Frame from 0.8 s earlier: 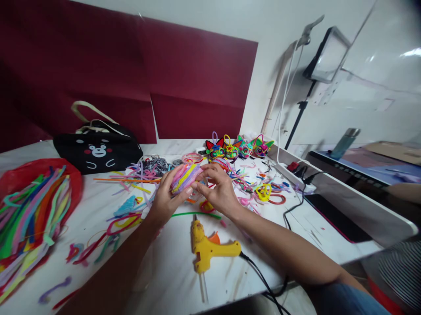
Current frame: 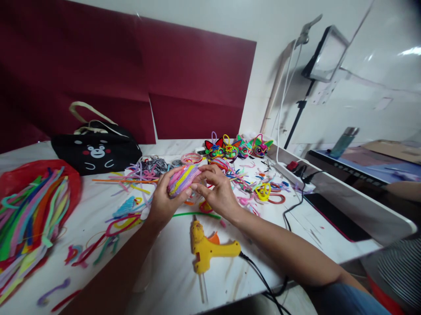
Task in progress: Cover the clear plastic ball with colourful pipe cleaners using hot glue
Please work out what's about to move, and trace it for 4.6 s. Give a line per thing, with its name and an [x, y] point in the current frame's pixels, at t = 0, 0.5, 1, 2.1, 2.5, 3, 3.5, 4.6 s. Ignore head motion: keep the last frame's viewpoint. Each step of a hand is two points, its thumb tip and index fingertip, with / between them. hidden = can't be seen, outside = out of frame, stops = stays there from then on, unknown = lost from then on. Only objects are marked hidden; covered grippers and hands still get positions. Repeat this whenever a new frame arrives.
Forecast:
clear plastic ball wrapped with pipe cleaners: [184, 182] [185, 183] [186, 185] [192, 187] stops
yellow hot glue gun: [207, 249] [207, 249] [203, 247] [220, 219] [220, 219] [220, 220] [222, 217] [224, 214]
left hand: [190, 189]/[181, 169] [182, 183]/[174, 168] [181, 185]/[175, 169] [190, 192]/[183, 173] [192, 195]/[186, 174] stops
right hand: [191, 185]/[193, 185] [218, 217]/[210, 209] [228, 268]/[209, 238] [222, 236]/[216, 222] [223, 237]/[217, 224] [222, 237]/[221, 229] [223, 234]/[223, 226] [225, 233]/[225, 226]

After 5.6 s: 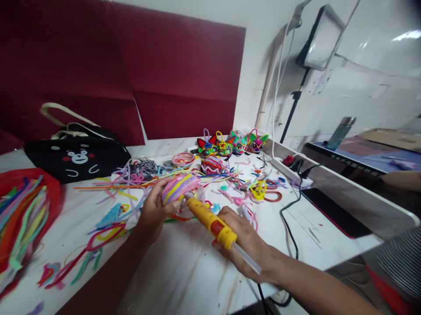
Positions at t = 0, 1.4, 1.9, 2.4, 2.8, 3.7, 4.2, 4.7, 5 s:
clear plastic ball wrapped with pipe cleaners: [182, 193] [182, 196] [183, 196] [182, 197] [183, 196] [172, 189] [174, 190] [177, 190] [179, 191]
yellow hot glue gun: [212, 222] [217, 218] [215, 220] [219, 215] [217, 218] [197, 261] [199, 258] stops
left hand: [181, 201]/[174, 179] [180, 202]/[173, 179] [179, 202]/[172, 180] [178, 201]/[171, 179] [180, 200]/[174, 179] [168, 192]/[161, 174] [178, 197]/[168, 175] [181, 199]/[170, 175] [183, 198]/[172, 175]
right hand: [215, 243]/[215, 236] [219, 238]/[218, 234] [217, 240]/[217, 235] [220, 235]/[221, 233] [218, 238]/[219, 232] [202, 290]/[199, 255] [175, 199]/[193, 168] [177, 195]/[192, 170] [180, 195]/[194, 172]

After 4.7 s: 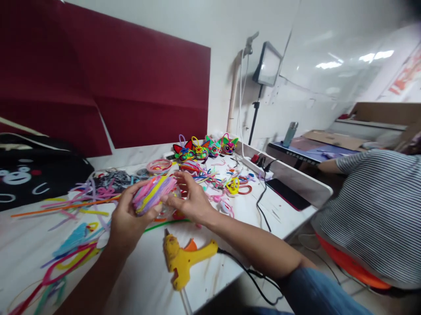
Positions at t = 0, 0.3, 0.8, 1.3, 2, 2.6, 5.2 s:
clear plastic ball wrapped with pipe cleaners: [157, 196] [159, 197] [161, 197] [163, 200] [160, 200] [157, 197] [145, 197]
left hand: [162, 204]/[148, 183] [164, 203]/[150, 183] [165, 202]/[151, 185] [165, 201]/[152, 182] [163, 201]/[151, 184] [155, 200]/[144, 182] [134, 197]/[128, 181]
right hand: [158, 200]/[171, 175] [160, 200]/[173, 177] [163, 200]/[175, 177] [164, 202]/[178, 174] [162, 201]/[172, 176] [172, 174]/[168, 170] [221, 177]/[219, 173]

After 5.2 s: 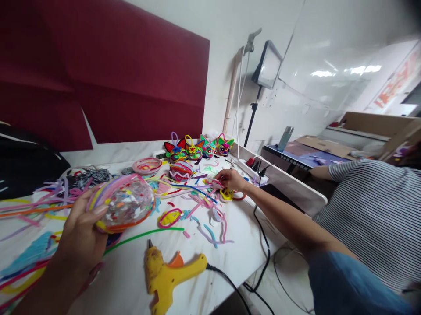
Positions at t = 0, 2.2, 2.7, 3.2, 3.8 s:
clear plastic ball wrapped with pipe cleaners: [124, 204] [45, 198] [56, 198] [48, 198] [28, 199]
left hand: [109, 204]/[103, 185] [5, 206]/[21, 189] [20, 206]/[25, 187] [4, 207]/[17, 188] outside
right hand: [214, 180]/[212, 176] [147, 178]/[149, 172] [173, 175]/[180, 176] [165, 182]/[169, 188] [126, 199]/[128, 200]

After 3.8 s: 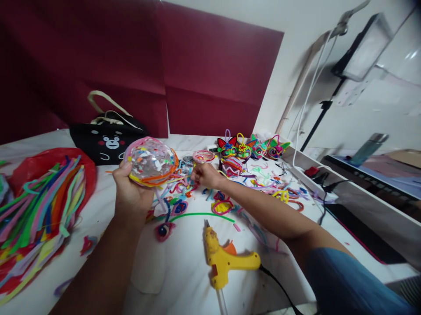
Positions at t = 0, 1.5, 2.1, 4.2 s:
clear plastic ball wrapped with pipe cleaners: [151, 163] hidden [214, 204] hidden
long orange pipe cleaner: [111, 172] [189, 152] [252, 182] [232, 220]
pink pipe cleaner: hidden [184, 128] [225, 180] [206, 173]
right hand: [190, 178]/[191, 179] [232, 158]/[235, 155] [242, 186]/[243, 181] [235, 202]/[225, 195]

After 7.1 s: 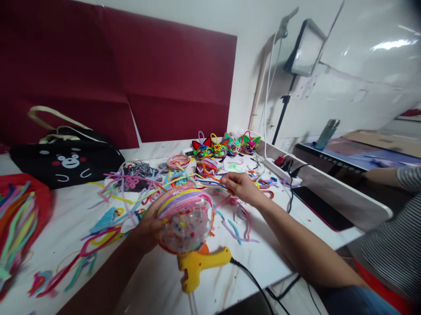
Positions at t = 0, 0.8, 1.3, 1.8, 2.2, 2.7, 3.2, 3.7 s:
clear plastic ball wrapped with pipe cleaners: [184, 220] [183, 201] [186, 200] [184, 201] [183, 202] [185, 212] [186, 216] [187, 219]
pink pipe cleaner: [187, 198] [184, 190] [186, 192] [184, 192] [181, 192] [184, 203] [185, 209] [187, 213]
left hand: [169, 218]/[183, 190] [177, 214]/[165, 176] [175, 202]/[176, 177] [183, 205]/[177, 182] [181, 212]/[175, 179] [179, 226]/[182, 186] [181, 229]/[185, 190] [183, 230]/[189, 192]
right hand: [219, 179]/[224, 189] [192, 219]/[193, 189] [189, 224]/[199, 182] [188, 229]/[201, 181] [187, 231]/[198, 182] [198, 202]/[192, 193] [195, 203]/[193, 203] [192, 200]/[200, 205]

